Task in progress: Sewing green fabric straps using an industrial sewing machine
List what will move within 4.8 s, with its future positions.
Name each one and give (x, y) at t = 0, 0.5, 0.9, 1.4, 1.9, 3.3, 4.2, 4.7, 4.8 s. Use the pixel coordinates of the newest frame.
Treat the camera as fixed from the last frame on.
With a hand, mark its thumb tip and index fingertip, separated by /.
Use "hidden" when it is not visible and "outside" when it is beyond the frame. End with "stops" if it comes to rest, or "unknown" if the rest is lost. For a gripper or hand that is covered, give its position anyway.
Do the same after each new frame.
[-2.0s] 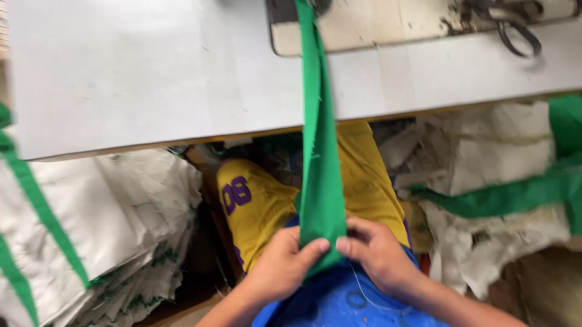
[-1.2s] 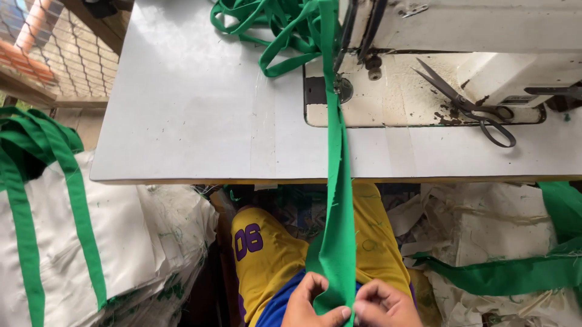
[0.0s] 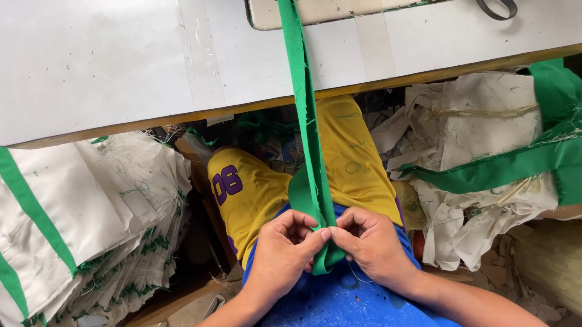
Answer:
long green fabric strip: (308, 141) (308, 139) (309, 139) (306, 136) (306, 137) (306, 135) (294, 126) (306, 104) (308, 114)
left hand: (330, 230)/(317, 229) (301, 223)/(306, 223) (321, 225)/(309, 229) (307, 237)/(299, 239) (306, 236)/(304, 245) (323, 238)/(323, 233) (303, 240)/(301, 243) (323, 237)/(299, 254) (298, 193)/(307, 177)
right hand: (327, 229)/(339, 237) (326, 228)/(332, 234) (328, 229)/(337, 237) (331, 229)/(340, 236) (335, 227)/(348, 238) (331, 243)/(328, 226) (323, 267)/(301, 241) (321, 232)/(315, 220) (324, 231)/(318, 221)

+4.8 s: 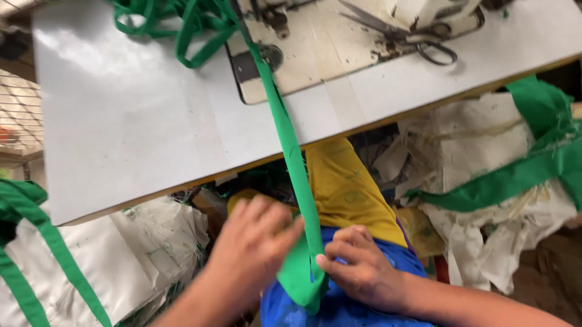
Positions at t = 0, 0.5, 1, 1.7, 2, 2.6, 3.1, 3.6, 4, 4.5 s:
long green fabric strip: (296, 168) (298, 150) (299, 151) (299, 152) (300, 152) (300, 158) (297, 157) (302, 174) (300, 168) (298, 168)
left hand: (295, 236)/(301, 221) (317, 198)/(304, 207) (319, 197)/(309, 203) (320, 211)/(311, 213) (316, 201)/(311, 209) (320, 202)/(320, 210) (328, 209)/(329, 213) (290, 143)/(304, 152) (295, 149)/(289, 151) (285, 146)/(284, 155)
right hand: (324, 268)/(317, 259) (339, 263)/(330, 256) (347, 255)/(340, 255) (347, 255)/(344, 253) (348, 250)/(345, 249) (356, 257)/(346, 248) (349, 257)/(341, 252) (335, 263)/(327, 257) (332, 263)/(324, 259) (333, 256)/(327, 255)

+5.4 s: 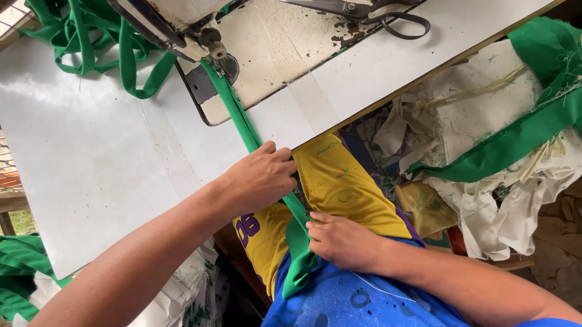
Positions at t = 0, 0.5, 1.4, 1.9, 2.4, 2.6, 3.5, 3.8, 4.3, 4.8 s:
long green fabric strip: (293, 203) (293, 205) (267, 177) (267, 177) (269, 176) (269, 175) (264, 175) (269, 173) stops
left hand: (283, 182)/(275, 190) (281, 182)/(276, 195) (287, 198)/(284, 190) (224, 139)/(243, 128) (239, 118)/(232, 130) (243, 118)/(229, 131) (238, 123)/(233, 111) (242, 122)/(233, 98) (225, 92)/(223, 102) (227, 94)/(229, 95)
right hand: (322, 241)/(324, 249) (323, 250)/(321, 251) (318, 277)/(315, 274) (316, 264)/(315, 259) (316, 267)/(313, 263) (323, 272)/(316, 266) (313, 287)/(316, 282) (315, 283)/(317, 278) stops

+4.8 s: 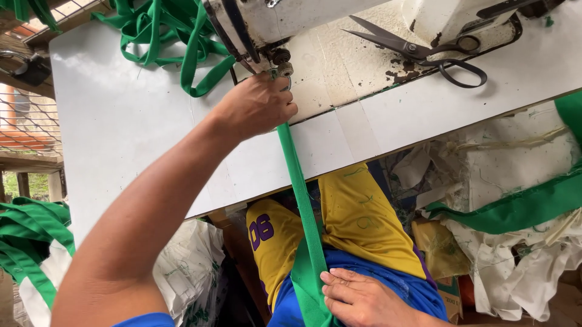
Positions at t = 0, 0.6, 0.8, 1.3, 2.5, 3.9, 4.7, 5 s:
long green fabric strip: (301, 193) (304, 196) (298, 198) (294, 182) (287, 187) (292, 170) (287, 153) (286, 148)
left hand: (273, 105)/(276, 106) (296, 155)/(285, 125) (294, 157)/(285, 127) (289, 136)/(280, 107) (272, 140)/(276, 143) (289, 148)/(285, 132) (292, 156)/(284, 139) (287, 134)/(277, 116)
right hand: (330, 305)/(329, 300) (335, 303)/(332, 297) (327, 304)/(324, 301) (316, 274)/(312, 268) (330, 298)/(319, 284) (311, 250)/(306, 242) (308, 222)/(300, 219) (300, 195)/(295, 191)

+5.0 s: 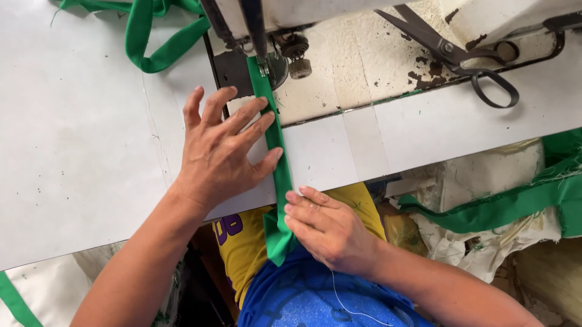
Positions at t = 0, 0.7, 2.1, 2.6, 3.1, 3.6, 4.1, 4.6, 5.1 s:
long green fabric strip: (279, 163) (275, 149) (270, 134) (270, 138) (274, 141) (277, 146) (308, 198) (325, 207) (303, 234)
left hand: (281, 144)/(269, 120) (279, 153)/(273, 138) (263, 124)/(266, 114) (258, 103)/(258, 91) (251, 83)/(254, 69) (258, 190)/(241, 170) (328, 293)/(319, 297) outside outside/(310, 323)
right hand: (294, 227)/(287, 219) (290, 193)/(278, 185) (275, 146)/(274, 144) (273, 121)/(266, 119) (309, 215)/(300, 214) (305, 224)/(302, 213) (324, 290)/(329, 294) (380, 279)/(359, 262) (327, 324)/outside

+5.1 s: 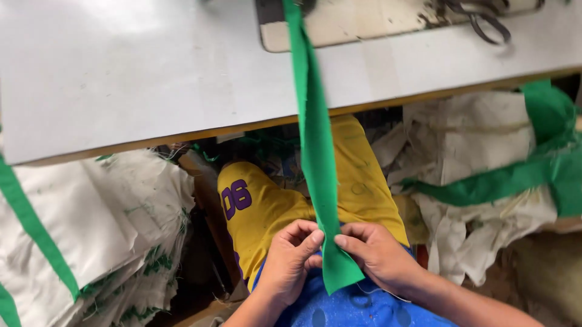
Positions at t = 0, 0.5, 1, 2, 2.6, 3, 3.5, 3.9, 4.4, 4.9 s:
long green fabric strip: (317, 150) (320, 158) (321, 154) (321, 120) (319, 139) (320, 139) (327, 144) (324, 146) (321, 144) (321, 152)
left hand: (322, 234)/(320, 234) (335, 241)/(320, 266) (339, 247)/(329, 262) (338, 239)/(334, 233) (310, 116)/(296, 118) (318, 124)/(305, 122) (328, 117)/(317, 123) (317, 121)/(309, 128) (307, 121)/(311, 133) (324, 143)/(332, 138)
right hand: (336, 239)/(339, 249) (345, 246)/(347, 251) (348, 250)/(348, 252) (349, 241)/(336, 227) (346, 239)/(331, 226) (343, 229)/(333, 225) (351, 218)/(347, 228) (348, 219)/(345, 224) (353, 238)/(348, 231) (344, 228)/(336, 221)

